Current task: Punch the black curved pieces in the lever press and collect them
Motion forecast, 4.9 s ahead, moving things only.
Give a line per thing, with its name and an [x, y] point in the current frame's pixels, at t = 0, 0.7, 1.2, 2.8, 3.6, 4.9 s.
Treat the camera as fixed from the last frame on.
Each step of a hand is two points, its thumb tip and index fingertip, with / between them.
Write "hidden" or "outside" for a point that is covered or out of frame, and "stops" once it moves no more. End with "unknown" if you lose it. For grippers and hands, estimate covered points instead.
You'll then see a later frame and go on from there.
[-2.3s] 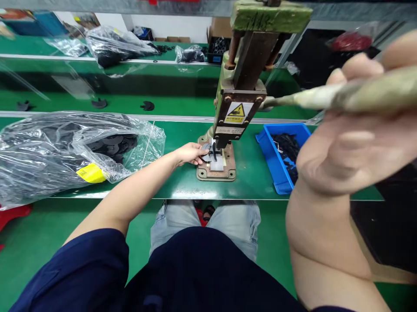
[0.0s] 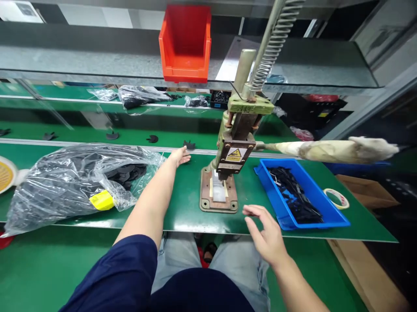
tape-wrapped press lever: [326, 149] [326, 149] [326, 149] [327, 157] [267, 188] [267, 189]
black curved piece assembly: [189, 145] [171, 141] stops
narrow black clip: hidden hidden [288, 196] [217, 184] [211, 183] [220, 184]
left hand: [190, 148]/[189, 152] [192, 190]/[188, 195] [200, 193]/[195, 190] [211, 183]/[210, 181] [204, 184]/[206, 181] [189, 184]/[184, 181]
right hand: [250, 222]/[246, 208] [276, 197]/[279, 194] [279, 200]/[282, 190] outside/[352, 129] [263, 222]/[266, 227] [260, 219]/[258, 211]

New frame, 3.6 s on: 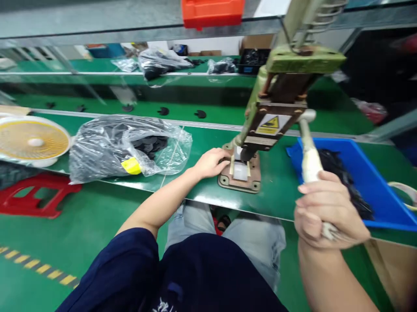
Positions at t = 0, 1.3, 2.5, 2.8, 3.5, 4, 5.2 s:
tape-wrapped press lever: [313, 169] [315, 170] [321, 169] [321, 169] [310, 167] stops
narrow black clip: [235, 159] [246, 160] hidden hidden hidden hidden hidden
black curved piece: hidden [214, 161] [244, 162] [246, 163] [240, 163] stops
left hand: [225, 161]/[228, 159] [210, 160]/[204, 156] [240, 163]/[232, 158] [240, 164]/[235, 160] [172, 149]/[170, 147] [155, 142]/[155, 139] [233, 159]/[226, 158]
right hand: [298, 208]/[299, 213] [295, 204]/[292, 195] [304, 211]/[299, 214] [303, 211]/[297, 213] [300, 207]/[298, 210] [301, 208]/[300, 212] [302, 209]/[299, 213]

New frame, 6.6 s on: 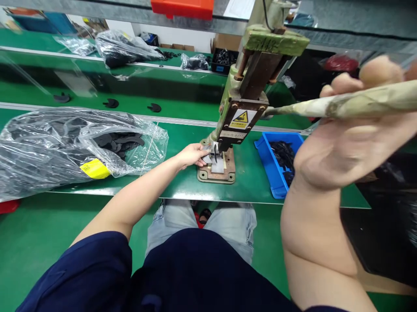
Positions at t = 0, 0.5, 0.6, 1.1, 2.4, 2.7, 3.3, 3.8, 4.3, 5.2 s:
tape-wrapped press lever: [342, 105] [350, 106] [350, 106] [350, 106] [350, 106] [350, 106] [350, 106] [350, 106] [350, 106] [276, 155]
narrow black clip: [215, 156] [221, 177] [222, 178] [225, 179] hidden hidden hidden hidden hidden hidden
black curved piece: [216, 156] [218, 178] [219, 180] [222, 178] [198, 107] stops
black curved piece: [207, 157] [208, 173] [209, 174] [209, 172] hidden hidden hidden hidden hidden hidden
narrow black clip: hidden hidden hidden hidden hidden hidden [313, 172] [250, 187] [226, 164] [220, 156]
left hand: [212, 151]/[205, 154] [218, 172]/[204, 172] [220, 174]/[205, 173] [217, 170]/[207, 167] [193, 136]/[191, 136] [194, 146]/[191, 145] [193, 153]/[189, 153] [229, 189]/[233, 182] [211, 164]/[211, 162] [212, 158]/[217, 158]
right hand: [253, 165]/[258, 151] [214, 176]/[215, 174] [215, 178]/[215, 176] [220, 180]/[217, 179] [294, 172]/[290, 168] [276, 175]/[280, 171] [300, 164]/[300, 166] [237, 179]/[234, 183] [263, 162]/[258, 158] [267, 186]/[269, 190]

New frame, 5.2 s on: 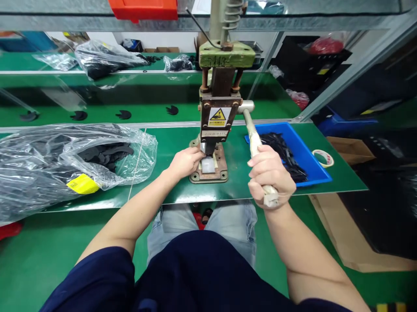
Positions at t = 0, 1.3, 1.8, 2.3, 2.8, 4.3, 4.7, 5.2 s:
black curved piece: hidden [136, 148] [200, 153] [202, 156] [202, 155] [207, 155] stops
left hand: [202, 158]/[207, 157] [136, 150]/[133, 154] [208, 152]/[199, 153] [209, 153]/[204, 154] [210, 155]/[207, 154] [199, 154]/[196, 153] [202, 153]/[198, 154] [206, 154]/[197, 154]

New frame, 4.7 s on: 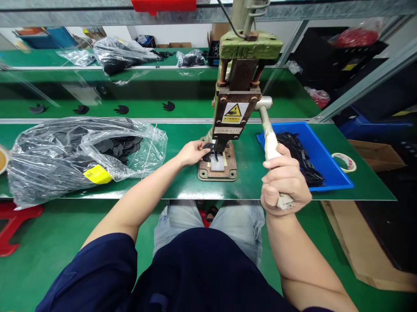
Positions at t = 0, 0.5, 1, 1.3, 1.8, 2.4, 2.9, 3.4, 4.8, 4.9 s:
tape-wrapped press lever: [272, 147] [271, 147] [356, 80] [350, 84] stops
narrow black clip: hidden hidden [211, 156] [206, 174] [208, 187] hidden hidden hidden hidden hidden
black curved piece: [216, 153] [216, 153] [214, 155] [211, 168] [209, 177] [204, 179] [205, 180] [192, 121] [185, 110] [185, 110]
black curved piece: [207, 153] [207, 155] [206, 155] [200, 167] [199, 176] hidden hidden hidden hidden hidden
narrow black clip: hidden hidden hidden hidden hidden hidden hidden hidden [309, 168] [290, 171]
left hand: [210, 151]/[206, 151] [214, 152]/[206, 152] [209, 149]/[204, 153] [206, 165]/[196, 169] [211, 174]/[197, 175] [207, 177]/[201, 166] [208, 177]/[200, 175] [191, 118]/[190, 122] [187, 157]/[184, 159] [193, 161]/[189, 162]
right hand: [265, 185]/[265, 189] [266, 187]/[265, 190] [353, 106]/[360, 78] [217, 175]/[220, 165] [209, 181]/[208, 177] [211, 185]/[210, 184] [210, 186]/[209, 182] [239, 191]/[236, 183] [327, 156]/[312, 156] [308, 166]/[294, 163]

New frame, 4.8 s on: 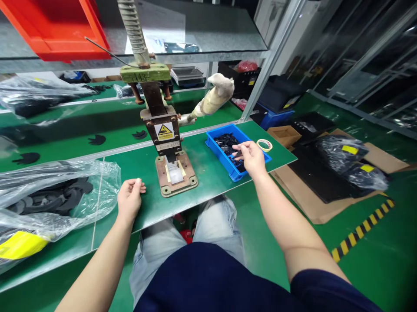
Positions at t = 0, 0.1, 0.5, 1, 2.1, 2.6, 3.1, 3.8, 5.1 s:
tape-wrapped press lever: [208, 101] [208, 101] [208, 101] [208, 101] [198, 104] [205, 146] [203, 144] stops
narrow black clip: [237, 153] [224, 160] [185, 190] [181, 195] [169, 164] [170, 162] [170, 163] [170, 163] hidden
black curved piece: hidden hidden hidden hidden hidden hidden [78, 183] [135, 173] [170, 163]
left hand: [142, 177]/[141, 181] [147, 179]/[145, 181] [182, 196]/[180, 195] [179, 201]/[176, 196] [166, 169]/[171, 166] [166, 168]/[171, 166] [78, 187]/[85, 177] [138, 171]/[135, 177] [153, 171]/[154, 170]
right hand: [241, 142]/[237, 145] [231, 152]/[226, 153] [193, 188]/[191, 186] [190, 190]/[186, 187] [216, 73]/[198, 91] [201, 180]/[207, 183] [196, 176]/[207, 172] [198, 176]/[203, 178] [197, 174]/[203, 176]

